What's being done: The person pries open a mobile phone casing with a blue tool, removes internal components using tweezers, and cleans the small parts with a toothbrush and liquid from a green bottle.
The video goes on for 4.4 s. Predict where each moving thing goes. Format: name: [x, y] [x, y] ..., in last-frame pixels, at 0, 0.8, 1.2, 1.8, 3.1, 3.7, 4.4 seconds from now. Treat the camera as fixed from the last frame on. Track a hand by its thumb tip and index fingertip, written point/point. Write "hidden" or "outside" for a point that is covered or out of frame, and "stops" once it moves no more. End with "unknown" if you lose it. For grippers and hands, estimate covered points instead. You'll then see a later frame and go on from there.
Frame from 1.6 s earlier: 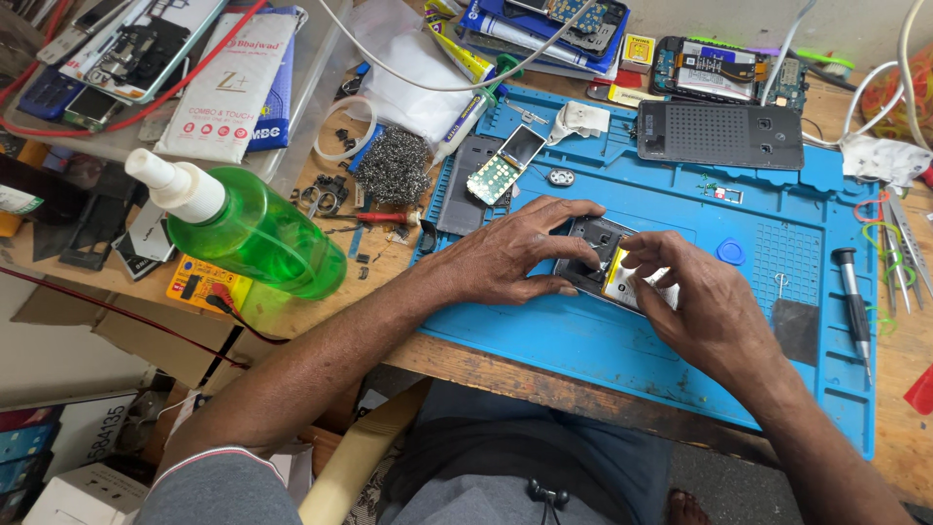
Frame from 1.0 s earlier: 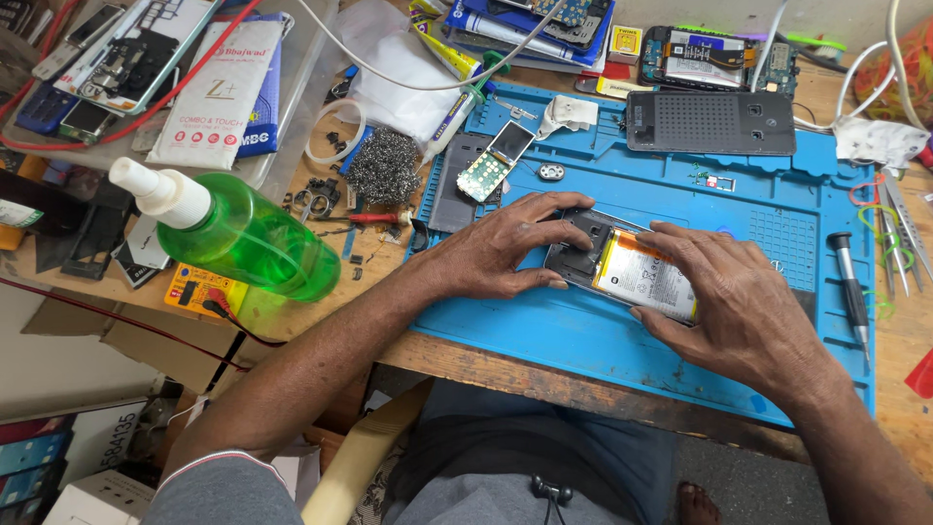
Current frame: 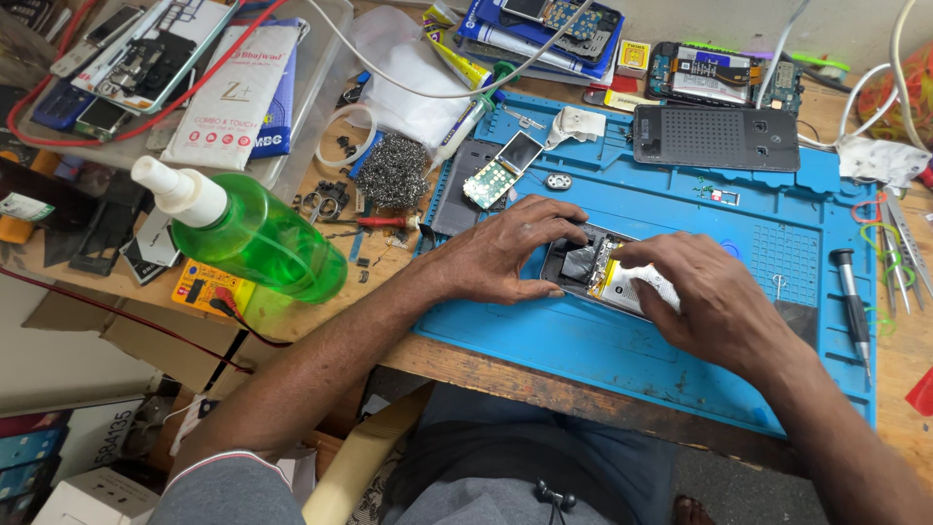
opened smartphone with orange and white battery: [627, 280] [623, 286] [620, 293] [631, 281] [639, 281] [639, 281] [662, 263]
black phone housing frame: [624, 274] [617, 284] [617, 285] [624, 278] [707, 223] [747, 137] [742, 142]
left hand: [553, 299]/[582, 242] [552, 298]/[580, 238] [551, 298]/[581, 235] [554, 298]/[586, 229] [618, 198]/[640, 142] [646, 161]/[656, 102] [592, 264]/[663, 175]
right hand: [635, 288]/[621, 255] [625, 285]/[593, 266] [620, 282]/[579, 267] [654, 335]/[652, 250] [800, 245]/[730, 240] [824, 131]/[806, 132] [684, 340]/[731, 235]

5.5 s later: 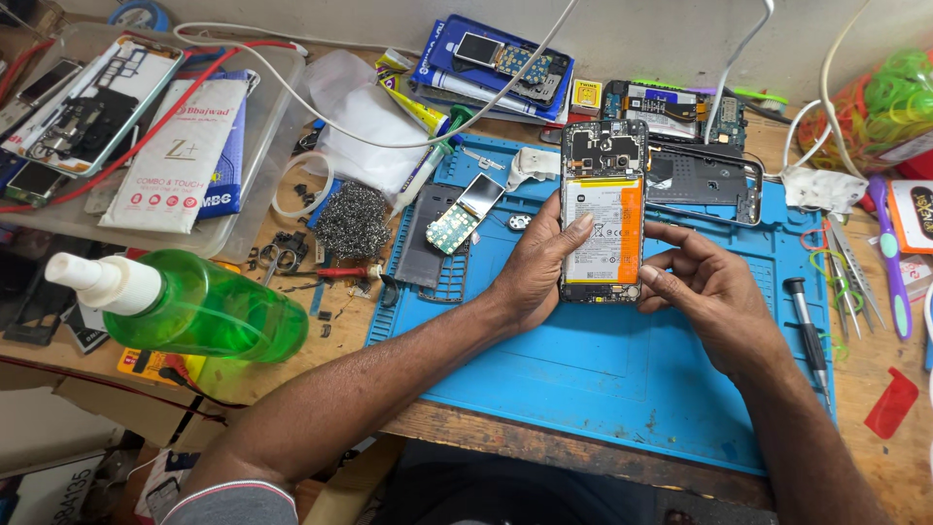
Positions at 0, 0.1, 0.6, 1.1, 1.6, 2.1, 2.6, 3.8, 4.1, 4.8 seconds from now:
opened smartphone with orange and white battery: [602, 213] [601, 214] [598, 214] [594, 219] [592, 221] [594, 218] [594, 239] [607, 262] [606, 259] [616, 256]
left hand: [589, 218]/[603, 192] [588, 217]/[602, 191] [584, 217]/[600, 193] [582, 219]/[596, 197] [573, 216]/[593, 197] [562, 203]/[597, 186] [596, 234]/[601, 202] [606, 254]/[613, 223] [604, 252]/[614, 218] [570, 199]/[578, 170]
right hand: [645, 272]/[638, 229] [642, 277]/[641, 231] [640, 283]/[640, 230] [636, 285]/[635, 231] [635, 286]/[634, 232] [636, 281]/[638, 229] [670, 252]/[685, 204] [662, 232]/[658, 171] [637, 223]/[655, 205] [681, 283]/[663, 261]

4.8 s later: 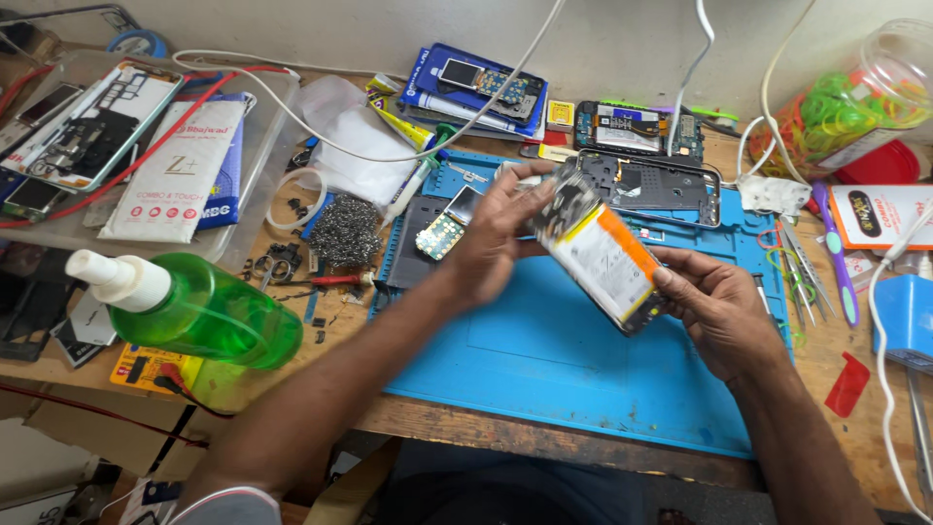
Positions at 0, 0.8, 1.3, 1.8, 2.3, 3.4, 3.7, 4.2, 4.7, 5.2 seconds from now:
opened smartphone with orange and white battery: [598, 248] [595, 313] [600, 311] [591, 312] [591, 312] [591, 312] [591, 312] [583, 310] [576, 312] [570, 307]
metal tweezers: [793, 271] [793, 271] [829, 275] [898, 283] [827, 354] [847, 227] [778, 319] [735, 405] [701, 408] [666, 426]
yellow-green rubber band: [802, 293] hidden hidden [905, 252] [850, 329] [833, 327] [813, 319] stops
left hand: [554, 197]/[560, 171] [531, 353]/[547, 265] [593, 369]/[622, 293] [592, 365]/[618, 294] [607, 364]/[640, 298] [885, 192]/[868, 185] [797, 319]/[805, 303] [601, 363]/[633, 287] [603, 363]/[630, 289] [608, 362]/[627, 292]
right hand: [659, 274]/[642, 256] [837, 321]/[841, 303] [849, 311]/[859, 297] [881, 318]/[918, 288] [797, 366]/[886, 292] [828, 343]/[854, 311] [741, 346]/[751, 335] [687, 384]/[699, 364] [656, 384]/[666, 364] [635, 388]/[644, 377]

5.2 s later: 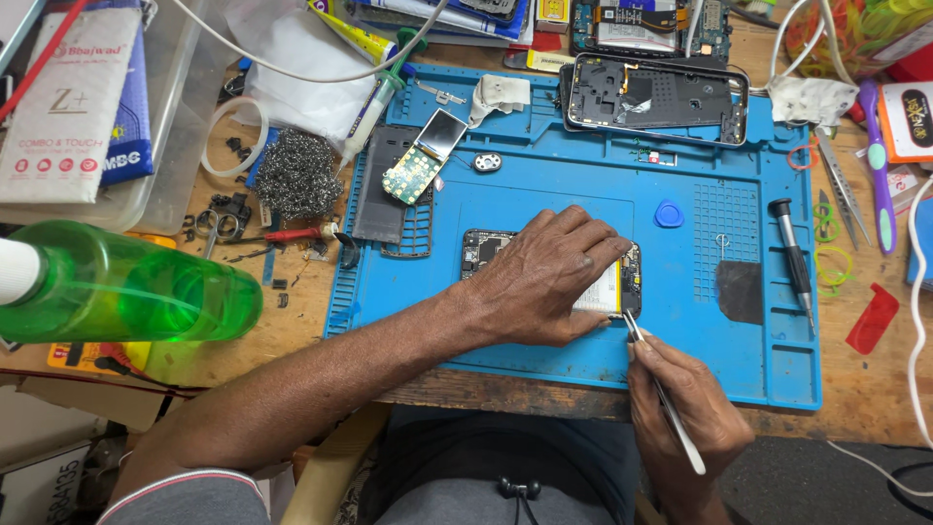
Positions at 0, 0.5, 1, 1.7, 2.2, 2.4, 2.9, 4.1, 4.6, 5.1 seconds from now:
metal tweezers: [665, 394] [725, 378] [745, 272] [737, 278] [744, 266] [758, 319] [709, 395] [746, 412] [773, 361] [785, 299]
small phone speaker module: [630, 290] [630, 290] [630, 290] [630, 290] [630, 290] [630, 290] [630, 290] hidden [585, 207] [583, 193]
left hand: [601, 326]/[625, 247] [599, 324]/[624, 247] [597, 326]/[624, 251] [597, 327]/[627, 249] [607, 329]/[640, 249] [604, 326]/[628, 247] [598, 329]/[620, 255] [651, 296]/[651, 279] [610, 240]/[587, 198] [592, 329]/[608, 244]
right hand: [632, 353]/[642, 343] [675, 343]/[689, 324] [701, 261]/[684, 270] [688, 273]/[678, 270] [732, 258]/[699, 262] [710, 306]/[703, 288] [665, 361]/[671, 340] [697, 374]/[711, 349] [727, 337]/[730, 312] [744, 288]/[728, 297]

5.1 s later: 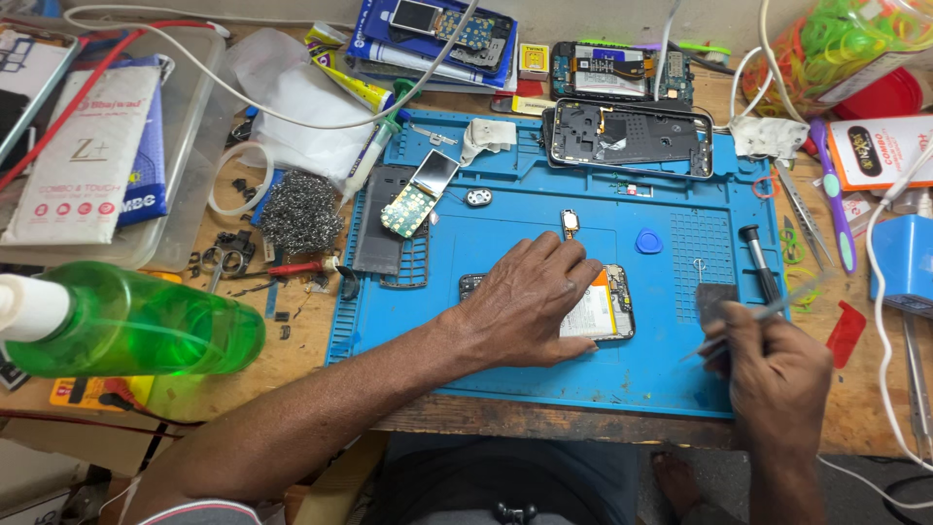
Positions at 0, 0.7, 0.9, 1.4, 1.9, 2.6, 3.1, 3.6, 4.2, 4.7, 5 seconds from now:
metal tweezers: [758, 316] [681, 321] [683, 287] [738, 270] [715, 268] [704, 260] [697, 258] [709, 249] [736, 292] [752, 320] [751, 320]
left hand: [584, 350]/[595, 270] [571, 349]/[570, 282] [567, 348]/[581, 278] [564, 356]/[589, 279] [565, 355]/[590, 274] [563, 352]/[590, 276] [562, 353]/[593, 276] [563, 353]/[590, 281] [566, 353]/[592, 281] [623, 291]/[624, 295] [626, 298]/[626, 299]
right hand: [720, 307]/[707, 317] [672, 307]/[699, 262] [684, 319]/[700, 262] [710, 279]/[735, 255] [678, 282]/[708, 256] [677, 279]/[688, 258] [667, 279]/[672, 257] [681, 264]/[696, 238] [722, 288]/[691, 299] [738, 314]/[717, 315] [743, 317]/[720, 315]

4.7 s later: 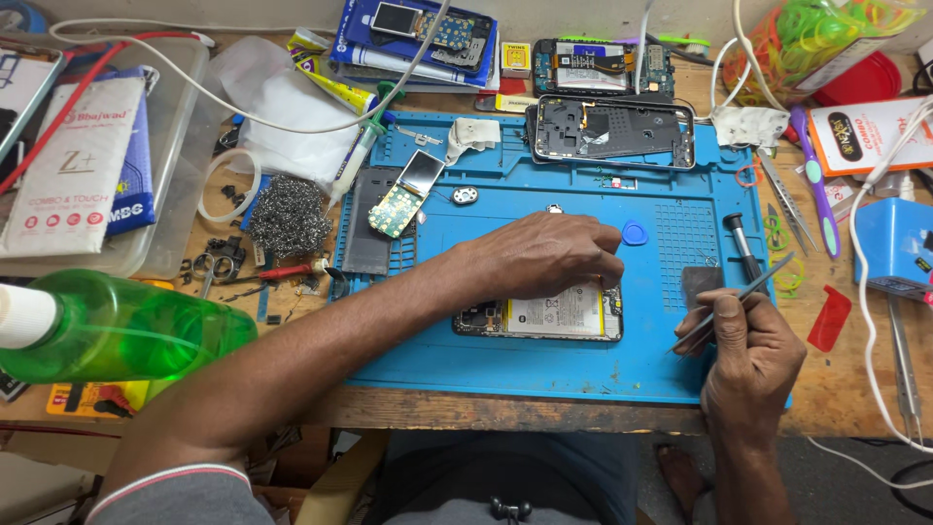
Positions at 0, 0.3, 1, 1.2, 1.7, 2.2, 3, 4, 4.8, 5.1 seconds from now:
opened smartphone with orange and white battery: [539, 305] [539, 305] [539, 305] [539, 305] [539, 305] [529, 312] [533, 299] [534, 299] [563, 291] [600, 275]
metal tweezers: [733, 302] [733, 302] [727, 303] [727, 298] [723, 300] [725, 297] [751, 335] [744, 331] [700, 361] [903, 470]
left hand: [605, 280]/[607, 284] [609, 286]/[609, 288] [609, 285]/[599, 282] [607, 283]/[600, 280] [598, 282]/[611, 287] [549, 276]/[601, 299] [561, 355]/[591, 291] [567, 353]/[585, 303] [594, 336]/[615, 285] [625, 321]/[650, 271]
right hand: [719, 297]/[700, 299] [724, 299]/[702, 299] [718, 296]/[697, 296] [717, 296]/[697, 294] [710, 297]/[692, 295] [710, 297]/[695, 293] [712, 317]/[736, 317] [705, 318]/[730, 316] [680, 354]/[694, 337] [907, 454]/[930, 431]

